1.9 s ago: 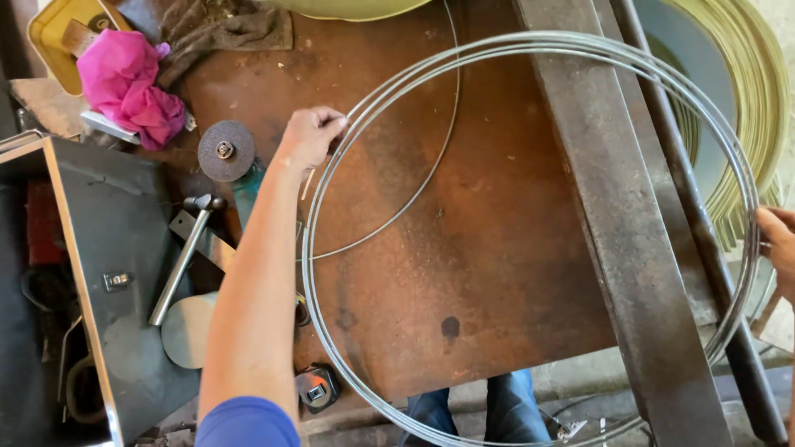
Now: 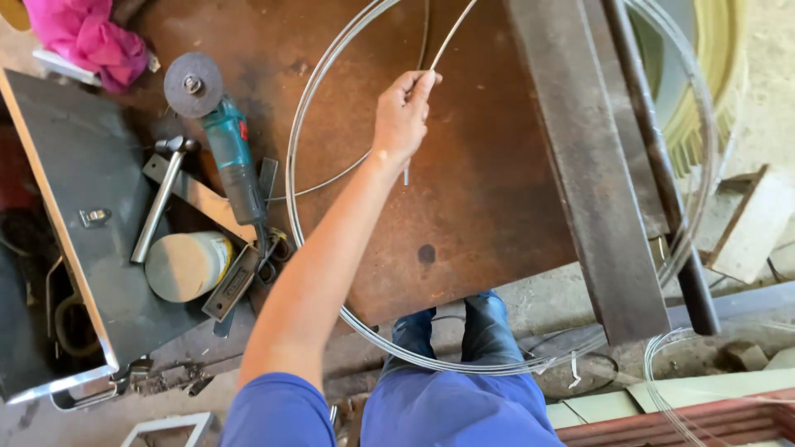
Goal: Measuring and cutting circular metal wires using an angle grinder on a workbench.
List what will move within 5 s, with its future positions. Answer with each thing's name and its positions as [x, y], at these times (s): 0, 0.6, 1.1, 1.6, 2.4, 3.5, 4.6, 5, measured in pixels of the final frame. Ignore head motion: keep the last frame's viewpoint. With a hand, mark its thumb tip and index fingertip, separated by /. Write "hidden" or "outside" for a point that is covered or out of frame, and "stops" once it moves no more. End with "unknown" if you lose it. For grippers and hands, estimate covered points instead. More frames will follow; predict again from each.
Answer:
coil of silver metal wire: [291, 186] [291, 186] [291, 186] [291, 186] [288, 250] [282, 192] [277, 224] [287, 193]
single curved silver wire: [445, 46] [296, 24] [559, 235] [441, 423] hidden hidden hidden hidden
left hand: [430, 76]/[436, 87] [333, 73]/[379, 91] [335, 196]/[349, 187] [269, 289]/[273, 285] [262, 327]/[258, 317] [273, 222]/[286, 235] [226, 274]/[243, 285] [253, 280]/[270, 286]

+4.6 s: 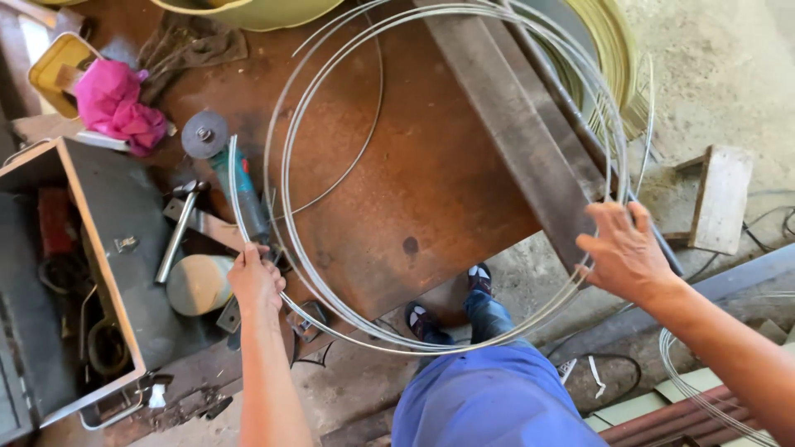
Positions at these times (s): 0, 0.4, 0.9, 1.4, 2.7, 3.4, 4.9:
coil of silver metal wire: [286, 186] [340, 139] [364, 121] [365, 112] [282, 150] [284, 6] [197, 20]
teal angle grinder: [232, 178] [232, 178] [232, 178] [232, 178] [232, 178] [232, 178] [261, 161]
left hand: [248, 243]/[263, 253] [271, 248]/[286, 254] [299, 247]/[314, 251] [671, 91]/[679, 107] outside [308, 43]/[301, 44] [285, 45]/[292, 65]
right hand: [584, 270]/[588, 243] [643, 176]/[625, 181] [666, 166]/[653, 178] [680, 174]/[670, 190] outside/[601, 10] outside [255, 189]/[278, 190]

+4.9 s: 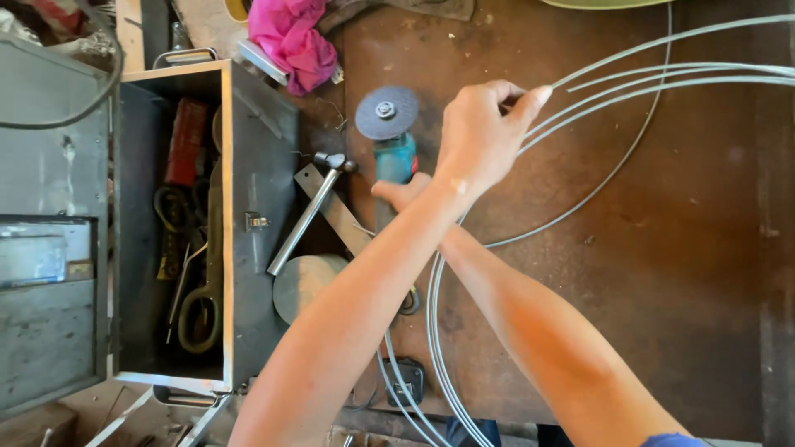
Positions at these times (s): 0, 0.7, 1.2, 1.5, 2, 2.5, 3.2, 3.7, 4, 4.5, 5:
coil of silver metal wire: [534, 134] [577, 114] [562, 125] [570, 124] [565, 106] [558, 109] [554, 116] [546, 112] [541, 112] [539, 114] [534, 112]
teal angle grinder: [394, 161] [497, 229] [687, 293] [692, 274] [689, 213] [678, 195] [674, 186] [662, 166] [656, 165] [661, 173] [648, 163]
left hand: [545, 89]/[525, 104] [579, 82]/[551, 97] [574, 75]/[546, 91] [562, 98]/[537, 110] [551, 102]/[544, 105] [542, 111]/[547, 110] [535, 115]/[540, 113] [526, 117]/[531, 118] [526, 114]/[527, 117] [518, 118]/[526, 113] [518, 115]/[520, 119]
right hand: [371, 190]/[391, 195] [485, 224]/[486, 207] [716, 275]/[654, 242] [756, 246]/[666, 239] [722, 175]/[686, 191] [694, 159]/[705, 194] [687, 150]/[695, 181] [680, 125]/[671, 150] [671, 126]/[661, 149] [669, 141]/[680, 161] [662, 128]/[670, 143]

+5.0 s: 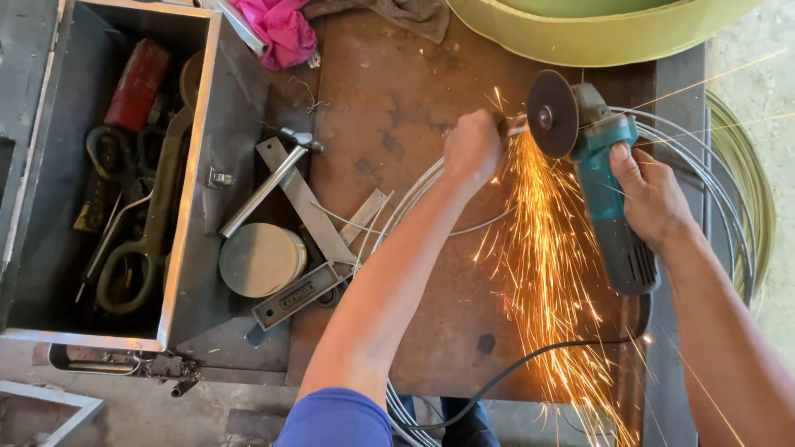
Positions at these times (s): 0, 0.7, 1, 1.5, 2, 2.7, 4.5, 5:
coil of silver metal wire: [515, 125] [512, 125] [506, 129] [508, 128] [505, 123] [503, 128] [355, 313] [357, 309]
teal angle grinder: [602, 180] [599, 180] [596, 185] [597, 187] [590, 195] [591, 192] hidden hidden
left hand: [503, 125]/[501, 129] [499, 126]/[500, 129] [496, 127]/[494, 129] [494, 127]/[496, 126] [491, 129]/[490, 130] [498, 126]/[495, 129] [361, 242]/[350, 239] [362, 267]/[352, 260]
right hand: [617, 154]/[612, 171] [612, 155]/[609, 177] [604, 159]/[602, 180] [607, 157]/[609, 176] [598, 172]/[604, 193] [601, 163]/[596, 175] unknown

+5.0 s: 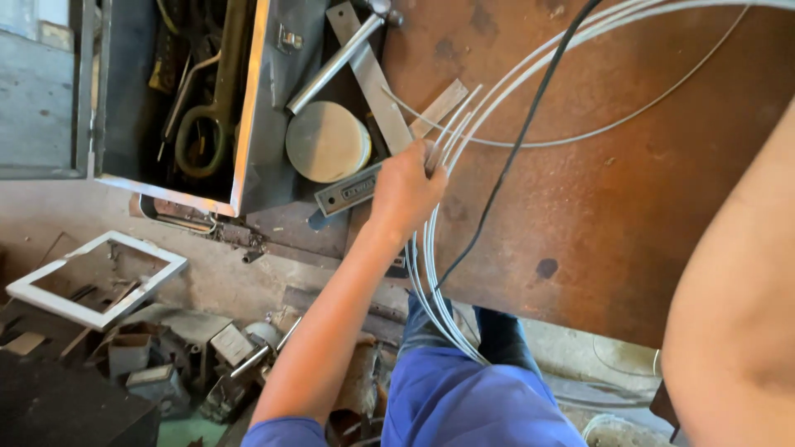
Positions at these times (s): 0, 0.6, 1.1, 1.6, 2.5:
coil of silver metal wire: [432, 211] [448, 181] [459, 138] [472, 109] [503, 103]
teal angle grinder: hidden [748, 95] [581, 97] outside [501, 2]
left hand: [446, 168]/[435, 160] [468, 168]/[453, 178] [469, 159]/[451, 172] [468, 154]/[450, 166] [463, 160]/[450, 168]

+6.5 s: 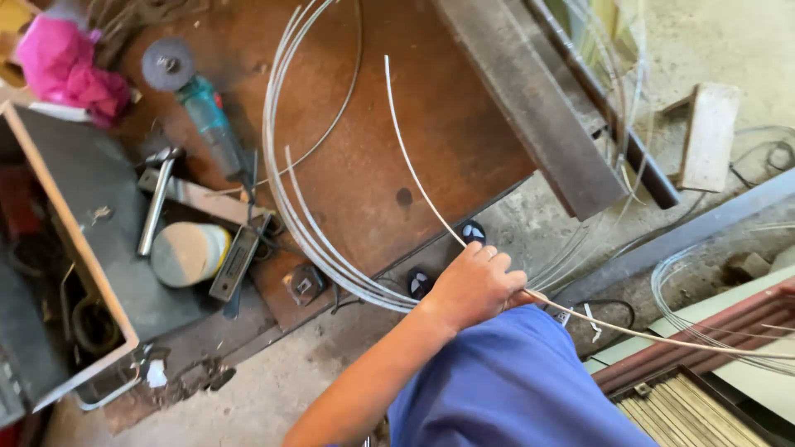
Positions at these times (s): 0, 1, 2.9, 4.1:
coil of silver metal wire: [273, 174] [273, 174] [264, 188] [232, 112]
single curved silver wire: [553, 305] [713, 199] hidden hidden
left hand: [536, 302]/[509, 293] outside [371, 301]/[380, 308] [247, 134]/[241, 133]
right hand: outside/[794, 245] outside unknown

